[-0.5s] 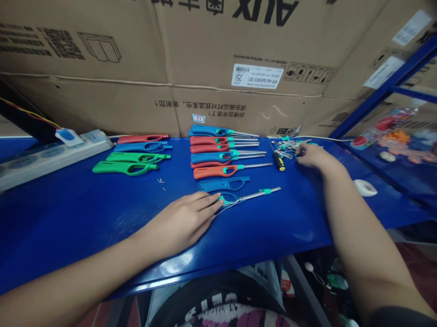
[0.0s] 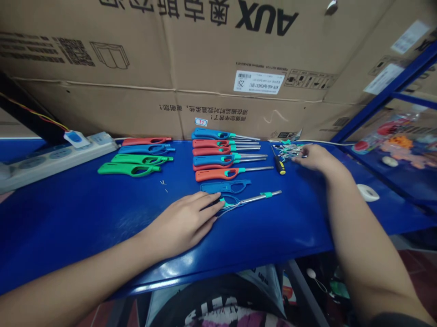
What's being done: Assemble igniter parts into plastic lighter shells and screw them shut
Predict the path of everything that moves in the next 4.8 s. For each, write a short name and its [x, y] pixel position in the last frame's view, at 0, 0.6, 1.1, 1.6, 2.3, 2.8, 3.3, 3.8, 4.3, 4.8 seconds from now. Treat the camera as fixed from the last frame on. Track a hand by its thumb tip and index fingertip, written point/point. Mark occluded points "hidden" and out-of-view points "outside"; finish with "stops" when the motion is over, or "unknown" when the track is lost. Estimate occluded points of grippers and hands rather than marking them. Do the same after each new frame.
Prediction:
small metal igniter part: hidden [300, 133] [216, 196] [204, 189] [209, 194] [205, 199] [211, 199] [212, 203] stops
open blue lighter with metal nozzle: [228, 203] [228, 203] [228, 203] [219, 205] [219, 205] [219, 204] [225, 204] stops
left hand: [215, 218]/[226, 205] [217, 216]/[229, 206] [219, 203]/[225, 192] [212, 191]/[210, 194] [214, 196]/[212, 198] [216, 199]/[213, 203] [218, 206]/[217, 199] [220, 208]/[217, 205] stops
right hand: [292, 160]/[298, 159] [301, 134]/[303, 136] [226, 191]/[225, 191] [233, 216]/[225, 214] [230, 216]/[227, 216] [232, 221]/[228, 220] [229, 198]/[229, 199] [229, 199]/[223, 203] [229, 200]/[226, 205] [227, 201]/[226, 206]

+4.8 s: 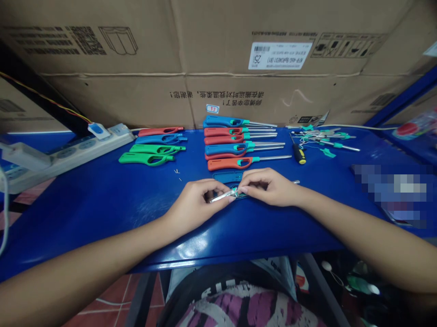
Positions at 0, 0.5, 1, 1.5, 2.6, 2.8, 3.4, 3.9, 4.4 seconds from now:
left hand: [234, 198]/[231, 197] [235, 198]/[233, 198] [234, 197]/[231, 195] [235, 194]/[232, 193] [233, 197]/[233, 192] [234, 197]/[233, 193] [228, 197]/[227, 191] [225, 205]/[222, 198] [220, 203]/[224, 202]
right hand: [241, 191]/[239, 195] [240, 193]/[238, 198] [239, 190]/[241, 192] [239, 188]/[240, 192] [236, 187]/[242, 192] [235, 188]/[238, 190] [239, 184]/[239, 185] [241, 176]/[240, 180] [244, 200]/[230, 191]

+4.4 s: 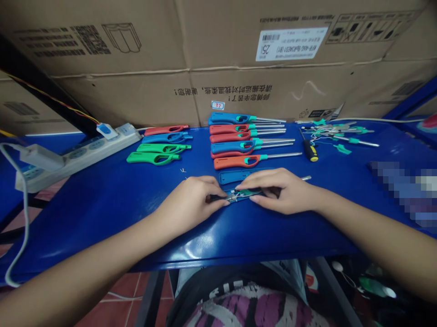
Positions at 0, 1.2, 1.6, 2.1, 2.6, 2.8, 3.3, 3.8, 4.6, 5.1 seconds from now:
left hand: [228, 202]/[232, 201] [229, 200]/[230, 200] [227, 200]/[229, 200] [235, 208]/[246, 196] [232, 205]/[245, 197] [231, 202]/[246, 197] [231, 202]/[246, 195] [233, 202]/[246, 196] [235, 205]/[246, 195] [234, 205]/[250, 197]
right hand: [253, 200]/[238, 191] [256, 193]/[254, 193] [257, 191]/[256, 193] [261, 191]/[257, 193] [259, 193]/[253, 196] [258, 192]/[254, 197] [258, 182]/[256, 180] [261, 183]/[258, 181] [256, 194]/[255, 196] [255, 193]/[255, 196]

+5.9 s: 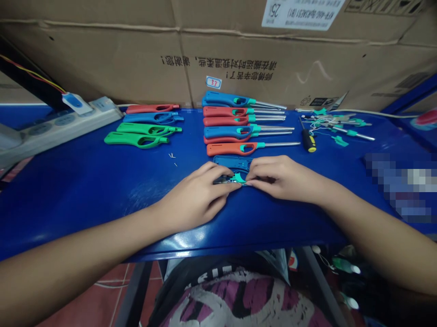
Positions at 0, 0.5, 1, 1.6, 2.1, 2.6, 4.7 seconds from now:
right hand: [250, 183]/[249, 187] [250, 182]/[248, 187] [249, 183]/[249, 188] [251, 182]/[250, 188] [250, 183]/[249, 190] [250, 184]/[250, 191] [261, 187]/[255, 189]

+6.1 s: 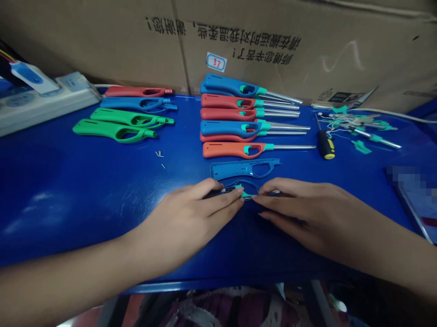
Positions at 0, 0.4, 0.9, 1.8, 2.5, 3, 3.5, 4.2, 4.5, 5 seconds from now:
left hand: [227, 216]/[243, 202] [227, 216]/[242, 203] [227, 215]/[243, 202] [222, 215]/[244, 200] [220, 216]/[245, 200] [221, 214]/[245, 200] [225, 215]/[246, 202] [217, 217]/[247, 199] [219, 215]/[246, 201] [227, 214]/[246, 203]
right hand: [268, 215]/[255, 213] [263, 223]/[252, 211] [263, 225]/[250, 208] [260, 224]/[250, 211] [262, 226]/[251, 212] [262, 226]/[249, 214] [261, 224]/[250, 214] [261, 221]/[254, 216] [260, 220]/[254, 219] [277, 174]/[262, 171]

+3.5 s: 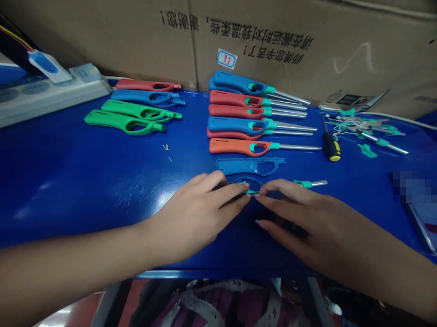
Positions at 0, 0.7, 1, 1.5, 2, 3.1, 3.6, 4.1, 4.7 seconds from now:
left hand: [229, 209]/[250, 198] [221, 211]/[251, 195] [222, 209]/[250, 197] [231, 208]/[250, 199] [229, 207]/[251, 199] [227, 198]/[228, 193] [226, 196]/[228, 193] [220, 196]/[239, 195] [221, 197]/[239, 196]
right hand: [265, 220]/[254, 210] [265, 217]/[257, 213] [264, 215]/[258, 215] [282, 172]/[267, 169] [274, 175]/[271, 172] [268, 199]/[268, 200] [265, 197]/[267, 199] [261, 196]/[266, 198] [257, 194]/[260, 193]

